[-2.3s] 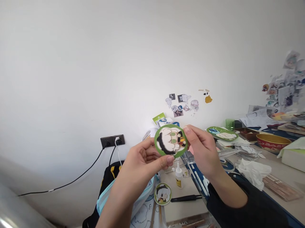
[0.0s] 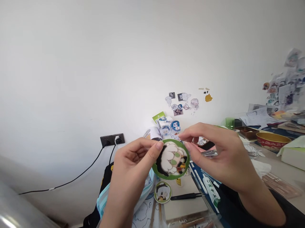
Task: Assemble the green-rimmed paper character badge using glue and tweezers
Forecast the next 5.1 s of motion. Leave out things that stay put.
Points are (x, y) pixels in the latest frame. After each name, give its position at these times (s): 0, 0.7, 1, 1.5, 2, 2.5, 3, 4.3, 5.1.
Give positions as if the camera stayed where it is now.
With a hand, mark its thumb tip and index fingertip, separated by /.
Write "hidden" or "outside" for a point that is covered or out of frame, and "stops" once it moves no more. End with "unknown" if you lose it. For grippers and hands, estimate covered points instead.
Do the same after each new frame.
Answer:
large green-rimmed character badge: (171, 159) (168, 153) (167, 154) (164, 154) (155, 146) (140, 140) (148, 150) (164, 156) (164, 155)
black tweezers: (186, 196) (186, 196) (186, 196) (186, 196) (186, 196) (186, 196) (206, 133) (223, 139) (238, 153)
left hand: (163, 141)/(163, 149) (174, 146)/(173, 147) (173, 147)/(173, 148) (168, 149)/(171, 148) (158, 140)/(156, 140) (138, 140)/(135, 135) (151, 138)/(149, 140) (167, 150)/(167, 150) (167, 147)/(168, 149)
right hand: (186, 144)/(181, 142) (179, 146)/(174, 147) (179, 144)/(175, 145) (177, 144)/(173, 142) (236, 120)/(239, 146) (196, 196)/(193, 200) (200, 152)/(194, 144) (205, 143)/(209, 137) (196, 150)/(207, 146)

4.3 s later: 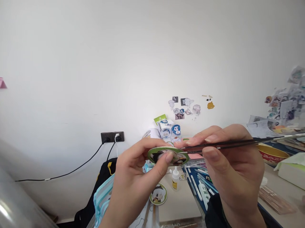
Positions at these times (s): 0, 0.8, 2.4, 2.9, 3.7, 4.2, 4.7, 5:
large green-rimmed character badge: (168, 156) (168, 155) (152, 163) (152, 164) (156, 155) (157, 156) stops
black tweezers: (224, 145) (236, 157) hidden hidden (173, 181) (169, 184) (172, 185) (172, 185)
left hand: (171, 151)/(171, 151) (170, 148)/(172, 150) (156, 143)/(151, 153) (155, 144)/(148, 153) (162, 147)/(162, 152) (163, 148)/(162, 157) (160, 151)/(162, 158) (160, 149)/(163, 155)
right hand: (207, 147)/(212, 142) (199, 153)/(209, 150) (176, 170)/(166, 173) (173, 170)/(161, 177) (167, 148)/(164, 140) (166, 150)/(166, 142) (165, 150)/(167, 144) (166, 151)/(167, 145)

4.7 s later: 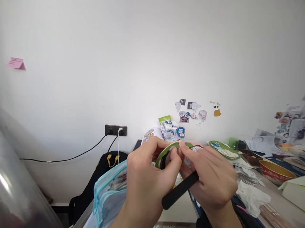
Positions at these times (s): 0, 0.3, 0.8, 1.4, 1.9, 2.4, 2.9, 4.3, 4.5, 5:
large green-rimmed character badge: (168, 156) (168, 156) (168, 155) (163, 143) (170, 145) (172, 147) (173, 152) (170, 156) (166, 153) (169, 156)
black tweezers: (183, 187) (183, 186) (181, 186) (215, 177) (242, 166) (243, 164) (242, 164) (229, 154) (234, 150) (229, 152)
left hand: (171, 151)/(174, 158) (172, 149)/(174, 155) (172, 148)/(174, 155) (168, 140)/(170, 142) (169, 142)/(172, 143) (171, 144)/(174, 146) (172, 151)/(178, 150) (172, 150)/(179, 150) (170, 146)/(175, 148) (174, 151)/(180, 150)
right hand: (177, 151)/(179, 144) (178, 151)/(179, 146) (177, 151)/(180, 144) (193, 147)/(193, 137) (220, 166)/(216, 153) (225, 162)/(222, 156) (217, 162)/(216, 158) (213, 153)/(209, 152) (220, 150)/(213, 146) (213, 150)/(209, 147)

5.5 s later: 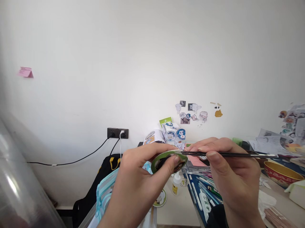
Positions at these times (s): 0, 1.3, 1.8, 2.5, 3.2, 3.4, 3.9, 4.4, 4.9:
large green-rimmed character badge: (169, 162) (170, 166) (171, 165) (164, 158) (168, 161) (167, 161) (168, 161) (167, 160) (169, 162)
black tweezers: (224, 155) (219, 150) (218, 145) (247, 142) (203, 193) (204, 192) (206, 186) (219, 160) (207, 164)
left hand: (176, 157)/(181, 159) (178, 158)/(184, 160) (181, 156)/(188, 158) (167, 142)/(170, 146) (171, 146)/(174, 150) (169, 146)/(171, 151) (171, 144)/(174, 151) (171, 141)/(171, 148) (174, 142)/(174, 149)
right hand: (206, 152)/(203, 154) (203, 147)/(200, 151) (204, 143)/(197, 145) (226, 137)/(216, 143) (185, 153)/(180, 148) (184, 153)/(179, 148) (183, 152)/(179, 146) (186, 147)/(182, 152) (183, 152)/(185, 165)

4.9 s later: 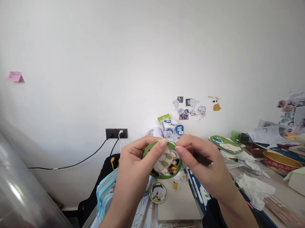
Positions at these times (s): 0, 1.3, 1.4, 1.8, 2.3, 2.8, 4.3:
large green-rimmed character badge: (163, 160) (164, 158) (163, 156) (159, 155) (161, 156) (161, 155) (144, 134)
black tweezers: (202, 159) (200, 160) (199, 166) (202, 181) (189, 168) (187, 172) (169, 209)
left hand: (167, 139)/(167, 146) (163, 138)/(164, 148) (170, 144)/(167, 148) (165, 149)/(166, 152) (170, 142)/(170, 150) (169, 143)/(168, 153) (149, 128)/(146, 127)
right hand: (177, 149)/(179, 162) (176, 148)/(179, 160) (178, 149)/(177, 159) (176, 153)/(174, 154) (175, 145)/(174, 148) (175, 146)/(173, 148) (216, 205)/(213, 197)

